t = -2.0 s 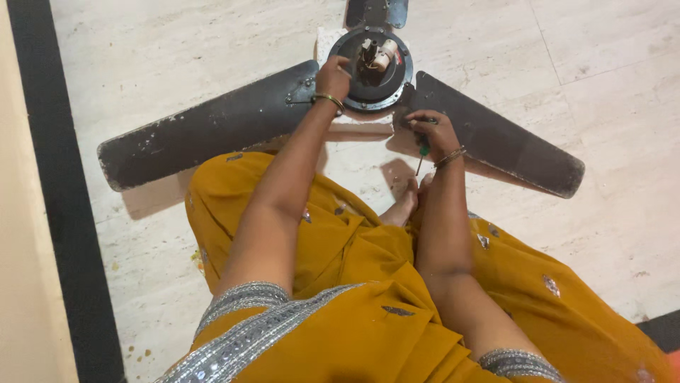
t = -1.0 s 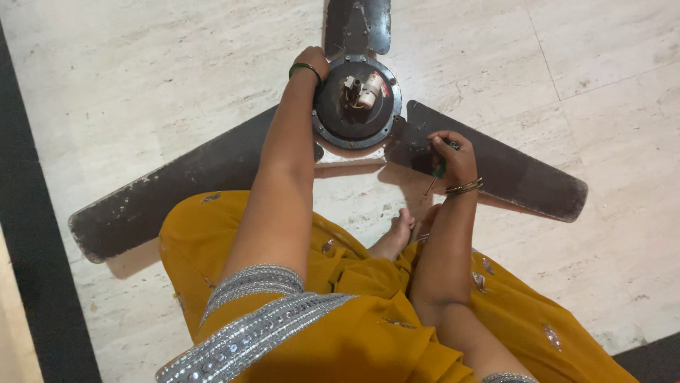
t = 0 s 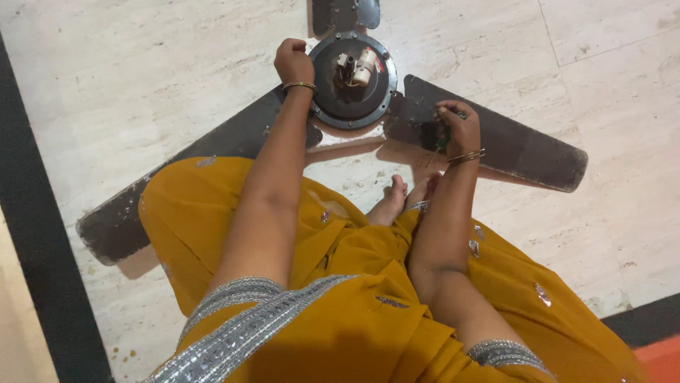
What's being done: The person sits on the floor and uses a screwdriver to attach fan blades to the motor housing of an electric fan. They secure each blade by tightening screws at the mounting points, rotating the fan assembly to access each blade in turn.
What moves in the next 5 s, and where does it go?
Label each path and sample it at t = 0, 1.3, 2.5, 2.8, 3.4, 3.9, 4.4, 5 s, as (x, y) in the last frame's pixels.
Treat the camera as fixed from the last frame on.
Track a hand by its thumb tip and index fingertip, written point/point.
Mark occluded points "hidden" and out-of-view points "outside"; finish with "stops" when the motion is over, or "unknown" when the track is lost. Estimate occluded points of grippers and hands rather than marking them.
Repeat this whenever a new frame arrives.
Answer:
green-handled screwdriver: (442, 139) (440, 134) (419, 109) (425, 105) (428, 109) (429, 109) (430, 108) (422, 103)
dark brown fan blade: (491, 137) (484, 140) (478, 129) (478, 129) (478, 131) (480, 130) (480, 132) (476, 137)
left hand: (297, 48)/(301, 42) (396, 123)/(396, 131) (401, 111)/(401, 119) stops
right hand: (441, 109)/(440, 106) (428, 102)/(426, 97) (398, 78)/(397, 76) (402, 78)/(400, 76) stops

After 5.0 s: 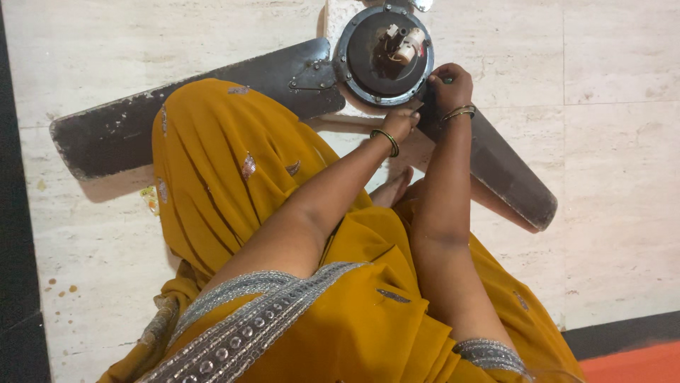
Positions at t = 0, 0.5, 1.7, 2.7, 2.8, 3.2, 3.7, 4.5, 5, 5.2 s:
green-handled screwdriver: (442, 111) hidden hidden (428, 98) (435, 105) (451, 125) (468, 125) (490, 117) (467, 100) (475, 94)
left hand: (420, 114)/(417, 125) (417, 109)/(413, 120) (404, 106)/(407, 88) (404, 103)/(404, 99) (402, 105)/(402, 98) (400, 102)/(403, 86) (401, 102)/(403, 89) (401, 104)/(404, 91) (401, 103)/(405, 83) (403, 102)/(408, 82)
right hand: (431, 79)/(434, 76) (426, 77)/(431, 76) (418, 77)/(425, 78) (424, 74)/(428, 73) (436, 73)/(440, 70) (458, 103)/(465, 87) (475, 111)/(491, 89) (524, 98)/(529, 95) (475, 73)/(480, 64) (485, 78)/(496, 62)

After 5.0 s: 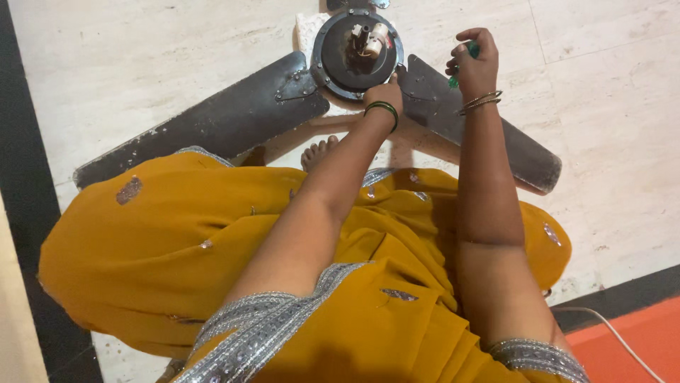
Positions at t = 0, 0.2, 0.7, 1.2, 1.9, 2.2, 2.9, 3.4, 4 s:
green-handled screwdriver: (455, 77) (462, 68) (448, 46) (421, 70) hidden hidden hidden hidden hidden
dark brown fan blade: (481, 126) (483, 123) (486, 124) (491, 121) (493, 121) (494, 119) (493, 123) (496, 118) (493, 114)
left hand: (390, 92)/(390, 71) (392, 90)/(393, 70) (394, 85)/(400, 66) (400, 86)/(401, 69) (397, 110)/(396, 97) (391, 132)/(402, 101) (384, 116)/(403, 84) (399, 93)/(412, 69) (412, 78)/(411, 62)
right hand: (458, 48)/(462, 38) (470, 50)/(478, 32) (448, 45)/(434, 27) (423, 65)/(412, 55) (424, 63)/(416, 54) (420, 57)/(419, 54) (421, 55)/(421, 54) (422, 59)/(420, 52) (419, 65)/(416, 50)

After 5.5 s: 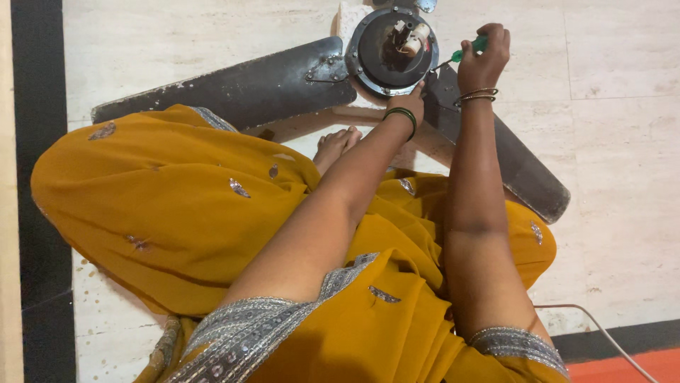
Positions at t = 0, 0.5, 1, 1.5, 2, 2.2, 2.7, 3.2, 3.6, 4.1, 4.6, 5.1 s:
right hand: (465, 41)/(481, 32) (458, 43)/(470, 32) (454, 52)/(467, 31) (452, 55)/(459, 39) (457, 53)/(463, 33) (446, 52)/(456, 36) (465, 44)/(471, 35) (474, 42)/(481, 34) (465, 48)/(472, 40) (466, 48)/(473, 39) (465, 49)/(472, 42) (459, 48)/(468, 39)

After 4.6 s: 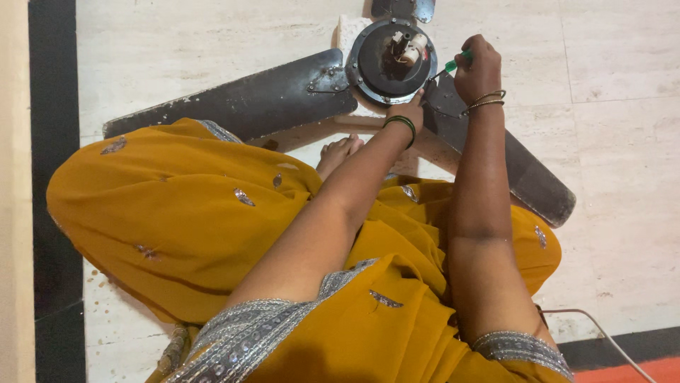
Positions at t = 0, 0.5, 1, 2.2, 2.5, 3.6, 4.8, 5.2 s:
right hand: (460, 56)/(466, 49) (453, 55)/(461, 46) (458, 61)/(463, 50) (455, 58)/(458, 43) (441, 54)/(457, 52) (449, 55)/(465, 52) (456, 50)/(465, 48) (449, 56)/(454, 48)

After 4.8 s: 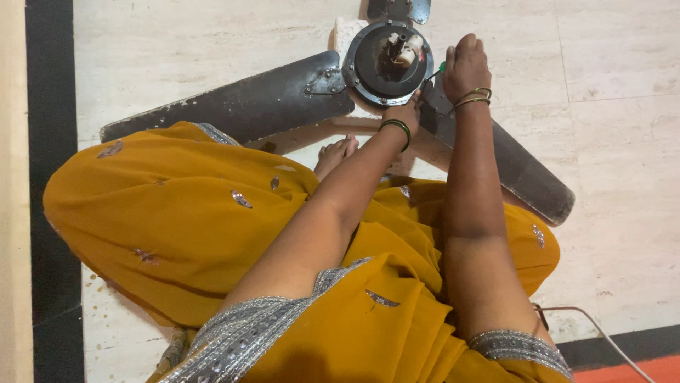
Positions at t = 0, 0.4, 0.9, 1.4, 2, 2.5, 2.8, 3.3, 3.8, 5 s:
left hand: (417, 107)/(418, 89) (418, 109)/(418, 90) (419, 109)/(421, 91) (392, 132)/(404, 112) (391, 132)/(403, 117) (395, 129)/(404, 119) (392, 132)/(410, 114) (394, 131)/(406, 119) (395, 133)/(407, 121) (392, 118)/(397, 109)
right hand: (452, 52)/(460, 49) (444, 57)/(449, 50) (455, 64)/(455, 54) (456, 65)/(461, 53) (456, 67)/(457, 56) (454, 67)/(452, 56) (443, 68)/(452, 60) (451, 71)/(451, 56) (448, 71)/(452, 60) (463, 73)/(463, 60)

